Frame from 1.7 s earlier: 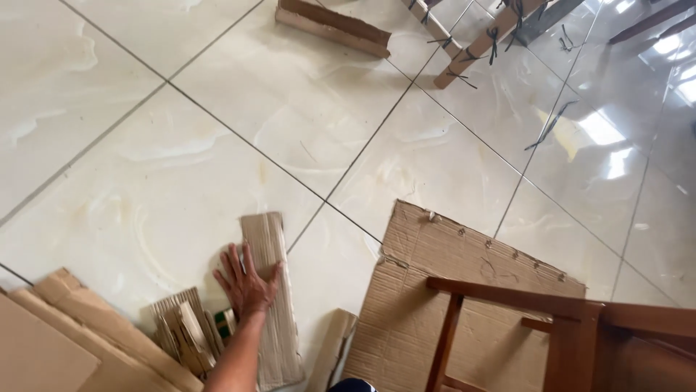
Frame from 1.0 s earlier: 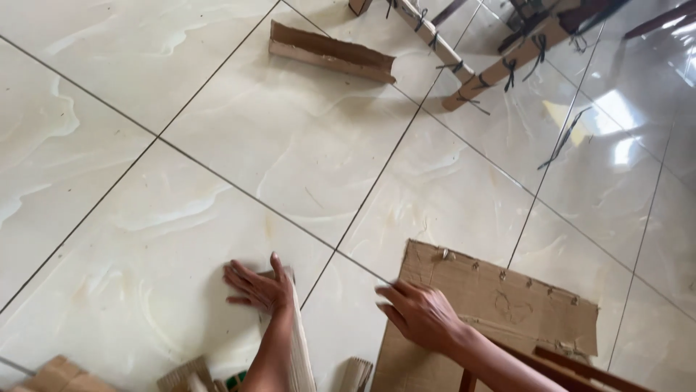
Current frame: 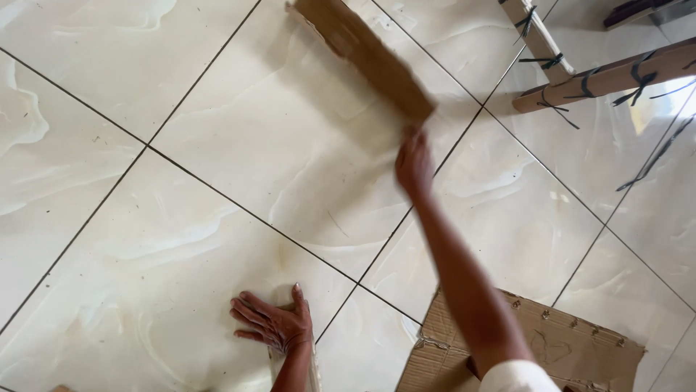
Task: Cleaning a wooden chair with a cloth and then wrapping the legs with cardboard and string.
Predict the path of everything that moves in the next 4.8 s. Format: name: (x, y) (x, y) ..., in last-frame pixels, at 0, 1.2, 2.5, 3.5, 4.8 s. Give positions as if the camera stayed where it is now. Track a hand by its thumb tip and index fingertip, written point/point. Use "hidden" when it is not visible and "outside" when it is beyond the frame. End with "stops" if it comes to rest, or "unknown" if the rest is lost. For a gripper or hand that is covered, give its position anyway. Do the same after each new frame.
folded brown cardboard strip: (364, 57) outside outside stops
left hand: (297, 285)/(240, 294) outside outside outside outside
right hand: (404, 159)/(407, 141) outside outside outside outside

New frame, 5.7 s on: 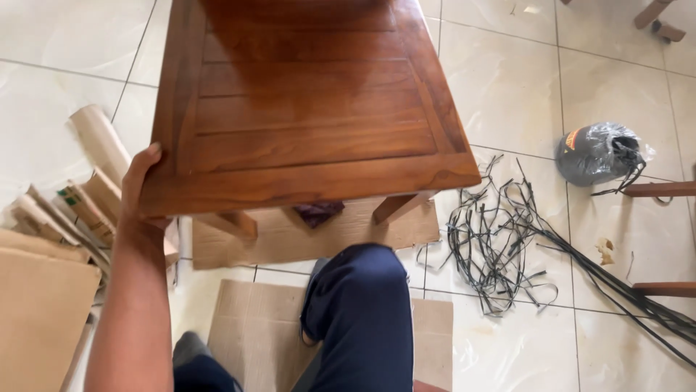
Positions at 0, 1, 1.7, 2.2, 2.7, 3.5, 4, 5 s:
wooden chair: (310, 98) (289, 107) (295, 68) (310, 78) (314, 78) (310, 63) (312, 49) (325, 51)
flat cardboard mat: (315, 234) (315, 234) (315, 234) (315, 234) (315, 234) (281, 214) (294, 200) (277, 189)
left hand: (145, 152)/(164, 147) (144, 154)/(141, 148) (165, 111)/(154, 120) (184, 136)/(204, 144) (193, 142)/(208, 139) (203, 85)/(200, 87) (191, 55)/(197, 56) (236, 100)/(239, 95)
right hand: (392, 306)/(396, 310) (434, 130)/(455, 116) (435, 88)/(449, 95) (464, 75)/(469, 89) (456, 113)/(459, 102) (351, 159)/(410, 130) (345, 128)/(401, 99) (414, 94)/(440, 66)

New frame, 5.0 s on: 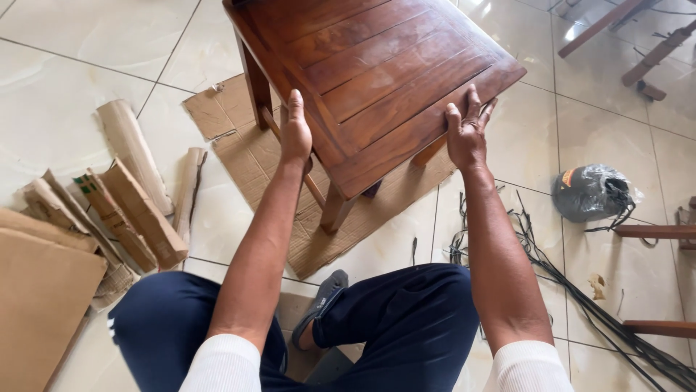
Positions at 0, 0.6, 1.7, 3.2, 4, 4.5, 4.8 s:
wooden chair: (375, 60) (357, 88) (353, 89) (364, 108) stops
folded brown cardboard strip: (144, 213) (144, 213) (131, 216) (357, 242) (338, 236) (328, 260) (333, 263)
flat cardboard mat: (304, 185) (260, 205) (262, 188) stops
left hand: (292, 93)/(288, 91) (286, 131)/(278, 123) (199, 251)/(187, 246) (349, 267)/(366, 259) (346, 243)/(327, 210) (367, 236)/(352, 210) (367, 234)/(361, 213)
right hand: (451, 106)/(475, 85) (452, 131)/(467, 107) (375, 220)/(365, 210) (347, 260)/(356, 241) (345, 244)/(359, 220) (340, 241)/(347, 221) (345, 246)/(356, 220)

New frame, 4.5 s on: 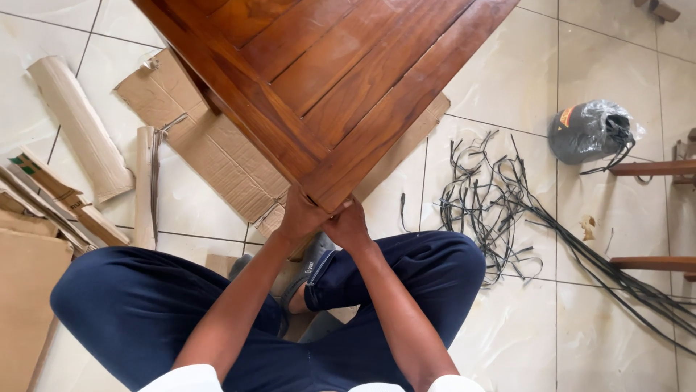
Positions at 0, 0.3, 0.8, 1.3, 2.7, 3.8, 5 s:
folded brown cardboard strip: (304, 237) (309, 240) (315, 237) (317, 238) (319, 237) (302, 234) (310, 221)
short black string: (402, 212) (402, 212) (402, 212) (403, 208) (384, 207) (345, 251) (300, 207)
left hand: (348, 206)/(330, 177) (347, 204)/(339, 180) (343, 200)/(329, 175) (342, 201)/(334, 182) (343, 196)/(337, 184) (333, 207)/(321, 165) (299, 202)/(302, 201)
right hand: (320, 211)/(326, 189) (326, 216)/(337, 186) (392, 235)/(397, 225) (388, 231)/(393, 220) (367, 207)/(366, 201) (304, 203)/(321, 184) (306, 196)/(324, 183)

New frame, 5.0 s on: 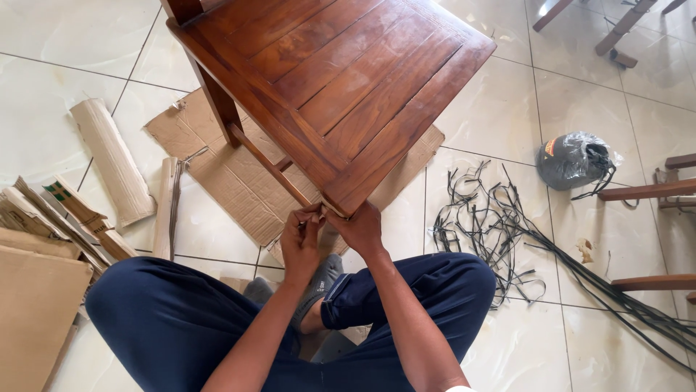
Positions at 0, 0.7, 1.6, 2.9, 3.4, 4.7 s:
folded brown cardboard strip: (328, 231) (331, 218) stops
short black string: (322, 216) (325, 218) (339, 233) stops
left hand: (317, 216)/(320, 215) (330, 235)/(330, 237) (334, 238)/(334, 237) (335, 247)/(338, 244) (330, 238)/(333, 229) (338, 230)/(340, 236)
right hand: (324, 210)/(338, 200) (323, 208)/(338, 198) (346, 241)/(345, 236) (333, 224)/(335, 223) (341, 234)/(345, 235) (345, 234)/(346, 235)

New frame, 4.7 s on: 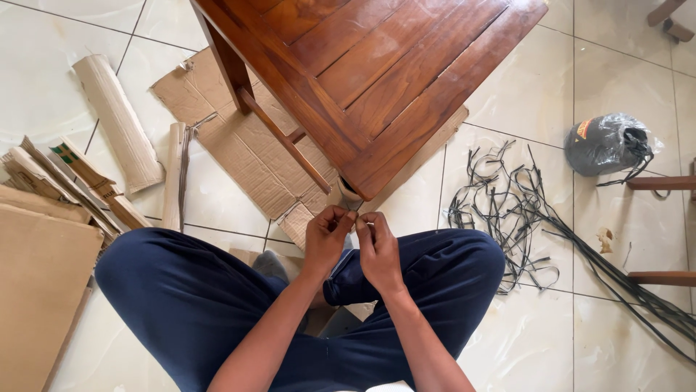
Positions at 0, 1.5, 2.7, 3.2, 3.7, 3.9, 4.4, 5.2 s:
short black string: (357, 217) (352, 204) (352, 196) (365, 201) (356, 202) stops
left hand: (352, 215)/(353, 221) (338, 204)/(347, 208) (336, 205)/(329, 210) (333, 206)/(334, 218) (320, 195)/(328, 212) (319, 196)/(327, 215) (313, 183)/(320, 202) (314, 181)/(323, 197)
right hand: (359, 220)/(360, 221) (358, 209)/(360, 209) (377, 192)/(379, 190) (377, 209)/(380, 210) (376, 211)/(372, 224) (380, 202)/(377, 219) (388, 188)/(386, 204) (362, 208)/(367, 205)

